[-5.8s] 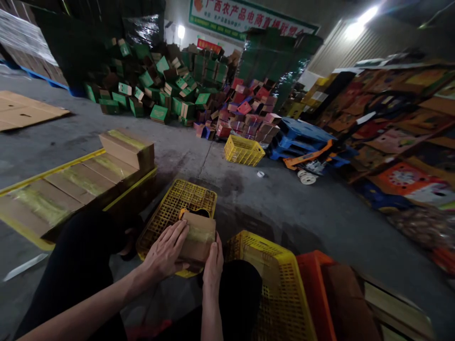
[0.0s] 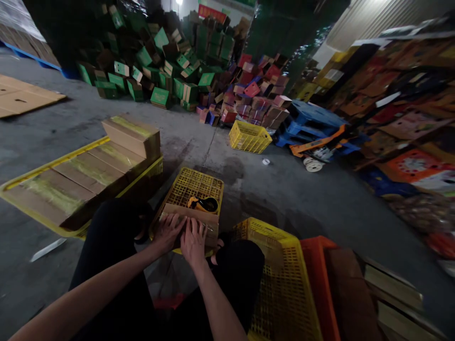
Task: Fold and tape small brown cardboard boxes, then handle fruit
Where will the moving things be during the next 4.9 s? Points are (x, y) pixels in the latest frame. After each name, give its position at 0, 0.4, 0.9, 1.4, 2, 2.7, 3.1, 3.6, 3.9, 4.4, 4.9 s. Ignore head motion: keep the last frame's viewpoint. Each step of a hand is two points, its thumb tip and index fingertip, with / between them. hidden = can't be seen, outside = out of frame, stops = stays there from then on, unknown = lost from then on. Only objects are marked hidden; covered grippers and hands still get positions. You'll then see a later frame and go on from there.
left hand: (178, 235)/(185, 218) (178, 236)/(186, 218) (178, 241)/(182, 216) (172, 239)/(175, 215) (176, 252)/(181, 224) (177, 256)/(188, 229) (173, 253)/(183, 228) (168, 246)/(173, 224) (173, 244)/(177, 224) (177, 242)/(185, 222) (178, 241)/(189, 217)
right hand: (185, 232)/(188, 217) (188, 230)/(190, 218) (206, 230)/(207, 221) (205, 236)/(210, 225) (192, 244)/(198, 229) (189, 243)/(190, 229) (197, 243)/(198, 232) (205, 243)/(206, 233) (202, 241)/(205, 232) (195, 234)/(199, 226) (193, 230)/(197, 222)

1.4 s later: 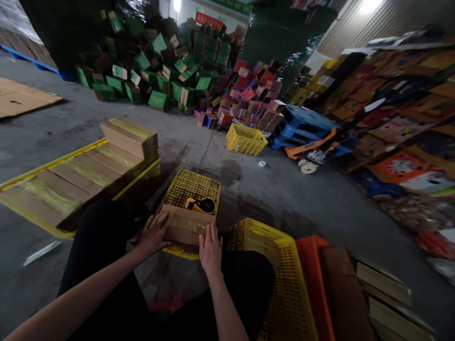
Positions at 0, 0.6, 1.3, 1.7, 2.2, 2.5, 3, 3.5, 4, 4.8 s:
left hand: (170, 239)/(173, 215) (174, 252)/(179, 224) (175, 256)/(185, 228) (171, 253)/(181, 228) (165, 246)/(171, 224) (170, 243)/(175, 224) (174, 242)/(182, 221) (175, 241)/(186, 217) (177, 237)/(186, 216) (166, 238)/(166, 212)
right hand: (203, 236)/(207, 225) (189, 243)/(195, 229) (186, 242)/(188, 229) (195, 242)/(195, 231) (202, 242)/(203, 233) (199, 240)/(202, 231) (193, 234)/(196, 226) (190, 229)/(195, 221) stops

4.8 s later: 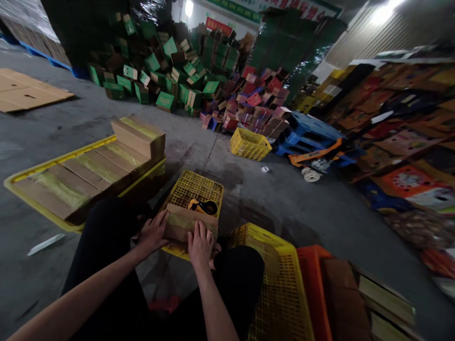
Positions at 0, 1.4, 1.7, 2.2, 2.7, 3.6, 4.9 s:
left hand: (168, 238)/(170, 212) (171, 239)/(175, 215) (169, 237)/(170, 213) (168, 238)/(170, 214) (169, 248)/(179, 226) (174, 247)/(186, 227) (185, 241)/(187, 223)
right hand: (191, 232)/(196, 221) (192, 228)/(195, 218) (206, 231)/(213, 223) (206, 240)/(215, 231) (190, 247)/(199, 234) (186, 240)/(191, 226) (191, 230)/(201, 220)

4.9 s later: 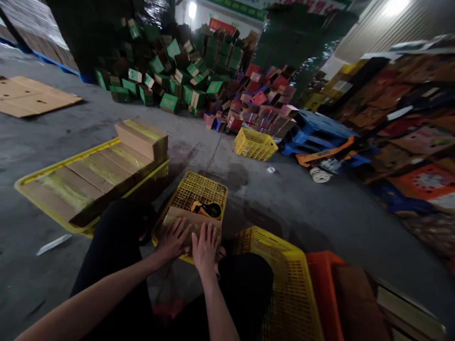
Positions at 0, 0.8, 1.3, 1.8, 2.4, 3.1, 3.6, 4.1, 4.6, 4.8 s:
left hand: (188, 245)/(190, 226) (185, 231)/(183, 215) (180, 223)/(178, 209) (189, 243)/(194, 234) (182, 234)/(181, 217) (188, 245)/(190, 235) (187, 248)/(193, 236) (186, 242)/(187, 223) (182, 236)/(179, 216) (185, 241)/(185, 224)
right hand: (194, 234)/(204, 224) (192, 230)/(201, 220) (209, 234)/(215, 226) (192, 239)/(193, 231) (197, 236)/(205, 225) (201, 242)/(200, 235) (195, 245)/(191, 238) (195, 238)/(204, 225) (203, 240)/(213, 229) (203, 242)/(210, 231)

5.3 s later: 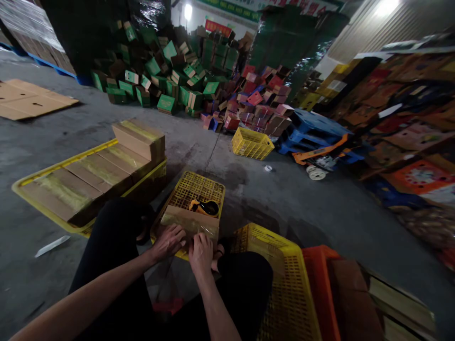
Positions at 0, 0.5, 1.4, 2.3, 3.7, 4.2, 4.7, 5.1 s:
left hand: (185, 240)/(183, 241) (178, 234)/(185, 225) (180, 229)/(178, 214) (176, 246)/(186, 233) (175, 216)/(176, 216) (176, 224)/(178, 213) (178, 226)/(170, 207) (171, 221)/(162, 210)
right hand: (194, 243)/(192, 240) (188, 235)/(186, 229) (200, 229)/(209, 219) (185, 245)/(192, 230) (181, 223)/(179, 215) (186, 227)/(190, 213) (204, 229)/(214, 219) (211, 235)/(220, 230)

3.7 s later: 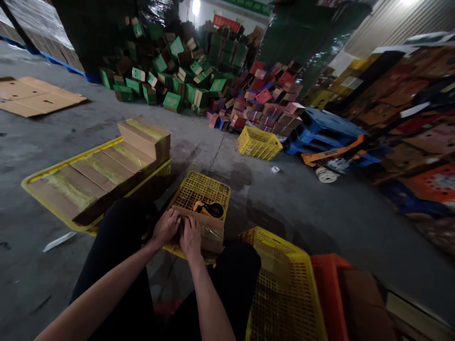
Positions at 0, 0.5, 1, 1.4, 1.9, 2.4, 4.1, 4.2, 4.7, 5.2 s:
small taped brown cardboard box: (197, 229) (195, 230) (194, 232) (193, 233) (193, 233) (194, 230) (211, 225) (216, 231) (220, 238) (217, 236)
left hand: (179, 218)/(180, 218) (180, 227)/(182, 215) (181, 229)/(174, 209) (174, 223)/(166, 212) (167, 222)/(169, 217) (174, 226)/(168, 215) (229, 250)/(231, 227) (235, 260)/(237, 237) (220, 252)/(226, 231) (215, 250)/(215, 223)
right hand: (184, 227)/(182, 217) (190, 230)/(194, 216) (208, 233)/(219, 223) (215, 239)/(225, 234) (214, 241)/(223, 238) (208, 234)/(223, 233) (228, 238)/(225, 229) (237, 242)/(234, 231) (231, 249)/(235, 234) (222, 248)/(229, 232)

